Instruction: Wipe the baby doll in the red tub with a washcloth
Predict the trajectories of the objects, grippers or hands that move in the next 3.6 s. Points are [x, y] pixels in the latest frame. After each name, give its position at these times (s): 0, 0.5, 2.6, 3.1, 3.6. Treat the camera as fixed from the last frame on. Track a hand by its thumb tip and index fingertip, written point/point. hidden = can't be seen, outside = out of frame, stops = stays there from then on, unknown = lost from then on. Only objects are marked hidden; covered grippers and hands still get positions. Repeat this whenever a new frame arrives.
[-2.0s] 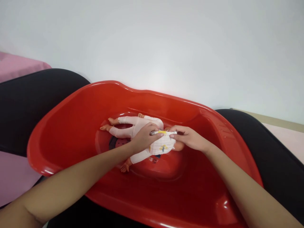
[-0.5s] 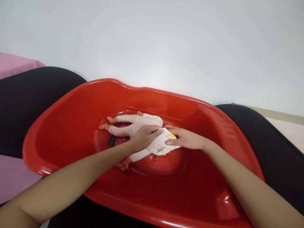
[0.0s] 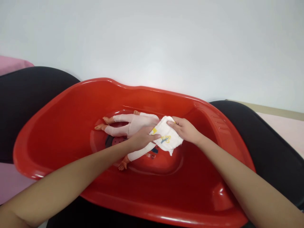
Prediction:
white washcloth with yellow print: [167, 135] [168, 134] [184, 117] [185, 117] [172, 120]
right hand: [166, 122]/[167, 128] [168, 119]/[172, 127] [190, 106]/[193, 115] [189, 106]/[194, 116] [175, 114]/[179, 119]

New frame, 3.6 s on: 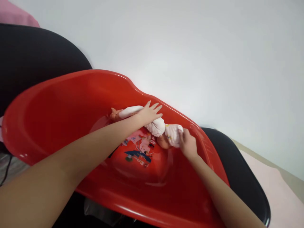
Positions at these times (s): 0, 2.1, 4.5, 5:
right hand: [180, 130]/[180, 135] [134, 129]/[132, 129] unknown

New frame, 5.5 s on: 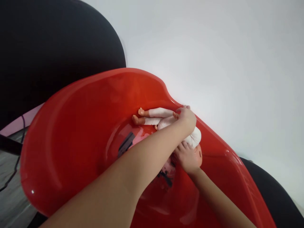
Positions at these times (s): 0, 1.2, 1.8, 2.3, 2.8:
white washcloth with yellow print: hidden [178, 154] [204, 196] outside outside
baby doll with white body: [181, 132] [180, 135] [178, 136] [176, 147] [166, 155]
left hand: [186, 123]/[189, 120] [184, 120]/[188, 118] [180, 125]/[182, 124] [166, 143]/[172, 140] [154, 161]/[163, 160]

